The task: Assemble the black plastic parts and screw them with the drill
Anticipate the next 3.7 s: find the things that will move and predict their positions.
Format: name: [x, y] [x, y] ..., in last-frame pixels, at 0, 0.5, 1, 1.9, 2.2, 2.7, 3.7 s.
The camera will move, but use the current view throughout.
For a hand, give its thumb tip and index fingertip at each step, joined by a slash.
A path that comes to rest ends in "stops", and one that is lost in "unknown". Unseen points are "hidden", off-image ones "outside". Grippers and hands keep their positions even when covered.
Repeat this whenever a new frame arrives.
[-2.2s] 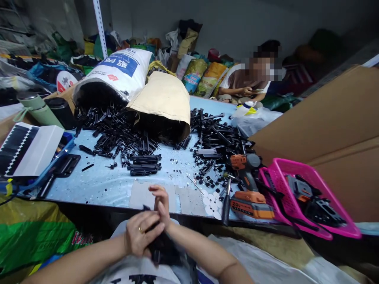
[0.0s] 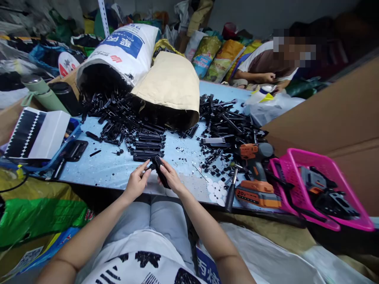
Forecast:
flat black plastic housing: [160, 170] [162, 166] [170, 170] [207, 183] [195, 196] [208, 204] [328, 144]
short black plastic strut: [149, 167] [151, 166] [159, 170] [135, 180] [169, 199] [170, 205] [129, 149]
left hand: [149, 170]/[150, 160] [152, 168]/[155, 159] [156, 173]/[161, 172] [145, 191]/[150, 177] [172, 204]/[175, 185] [170, 211]/[168, 213] [135, 150]/[133, 145]
right hand: [159, 168]/[156, 159] [160, 174]/[158, 159] [166, 177]/[164, 162] [191, 192]/[189, 183] [175, 201]/[174, 189] [186, 205]/[183, 191] [221, 166]/[226, 161]

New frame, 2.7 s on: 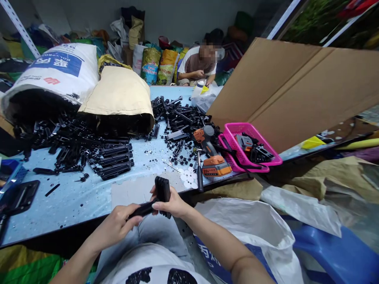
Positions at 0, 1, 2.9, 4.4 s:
flat black plastic housing: [163, 195] [219, 119] [139, 180] [139, 180]
short black plastic strut: [142, 210] [91, 171] [117, 204] [112, 196]
left hand: [142, 216]/[143, 219] [98, 170]/[95, 165] [121, 204]/[118, 203] [112, 196]/[114, 198]
right hand: [152, 204]/[151, 191] [177, 155]/[181, 150] unknown

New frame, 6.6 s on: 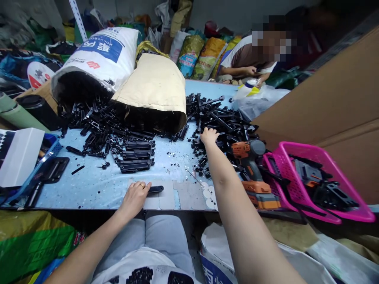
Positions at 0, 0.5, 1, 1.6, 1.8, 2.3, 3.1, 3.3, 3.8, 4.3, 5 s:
flat black plastic housing: [152, 190] [150, 193] [140, 195] [142, 193] [142, 193] [142, 190] [142, 190] [142, 190] [142, 190] [139, 191] [138, 193]
short black plastic strut: hidden hidden hidden hidden hidden [131, 200] [131, 200] [131, 200] [131, 200] [129, 198] [134, 225]
long black plastic arm: hidden [205, 143] [180, 184] [165, 200] [163, 201] [161, 199] [163, 199] [163, 199] [163, 199] [163, 199] [158, 195]
left hand: [144, 190]/[151, 184] [149, 193]/[149, 177] [165, 201]/[165, 191] [163, 207]/[158, 190] [160, 206]/[157, 192] [120, 168]/[120, 166] [119, 187]/[120, 187] [124, 187]/[125, 184] [124, 187]/[126, 183] [122, 188]/[126, 185] [152, 203]/[151, 190]

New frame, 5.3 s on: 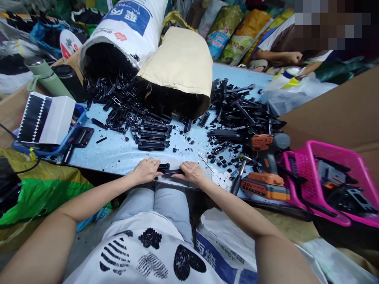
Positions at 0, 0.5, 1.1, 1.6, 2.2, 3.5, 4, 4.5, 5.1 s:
flat black plastic housing: [156, 167] [169, 238] [155, 153] [152, 155] stops
short black plastic strut: [152, 206] [159, 235] hidden hidden hidden hidden hidden hidden hidden
long black plastic arm: [173, 173] [184, 239] hidden hidden hidden hidden hidden hidden hidden
flat black plastic housing: hidden hidden [188, 127] [177, 152] [176, 175] [168, 165] [166, 168] [167, 171] [169, 171]
short black plastic strut: hidden hidden hidden [109, 128] [134, 152] [158, 160] [160, 162] [153, 168] hidden
left hand: [161, 175]/[158, 165] [153, 217]/[166, 219] [161, 159]/[164, 152] [117, 131]/[115, 127] [138, 153]/[139, 147] [161, 163]/[166, 153] [160, 160]/[166, 153] [154, 168]/[153, 160] [161, 171]/[170, 168]
right hand: [173, 178]/[182, 172] [182, 222]/[165, 215] [188, 119]/[192, 121] [177, 150]/[174, 147] [179, 178]/[178, 167] [163, 173]/[166, 155] [162, 173]/[166, 158] [171, 167]/[166, 160] [239, 124]/[246, 117]

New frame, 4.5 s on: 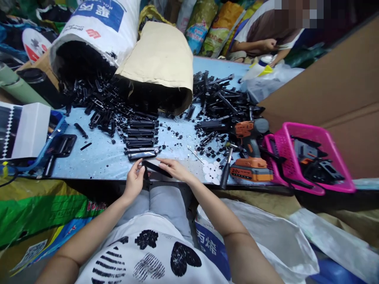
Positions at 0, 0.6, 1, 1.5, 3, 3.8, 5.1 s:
flat black plastic housing: [157, 168] [160, 168] [159, 170] [148, 167] [155, 169] [154, 170] [152, 169]
short black plastic strut: [142, 167] hidden hidden hidden hidden [146, 178] [141, 176]
long black plastic arm: hidden hidden [231, 104] [181, 158] [177, 174] [175, 173] [172, 175]
left hand: [144, 167]/[143, 159] [152, 169]/[161, 164] [153, 170]/[161, 166] [160, 155]/[164, 152] [171, 172]/[170, 162] [137, 157]/[136, 156] [137, 165]/[134, 161]
right hand: [161, 164]/[155, 158] [223, 113]/[229, 105] [229, 102]/[229, 102] [174, 165]/[170, 164] [181, 175]/[184, 171] [172, 162]/[172, 164] [170, 179]/[165, 167]

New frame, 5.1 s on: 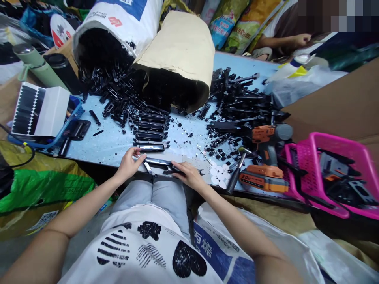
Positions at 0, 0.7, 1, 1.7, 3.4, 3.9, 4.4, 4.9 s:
flat black plastic housing: [158, 162] [158, 163] [160, 165] [160, 167] [147, 157] [148, 162] stops
long black plastic arm: [178, 170] [185, 174] [175, 174] [187, 172] hidden hidden hidden hidden
orange and gray cordless drill: [269, 155] [269, 155] [269, 155] [269, 155] [270, 156] [222, 127] [175, 99] [164, 101]
left hand: [145, 156]/[141, 152] [149, 171]/[147, 173] [163, 176]/[166, 161] [162, 160]/[154, 162] [159, 160]/[149, 141] [170, 128]/[160, 119] [175, 138]/[166, 124] unknown
right hand: [175, 174]/[171, 162] [148, 169]/[145, 158] [175, 177]/[182, 167] [163, 176]/[168, 162] [256, 141]/[257, 147] unknown

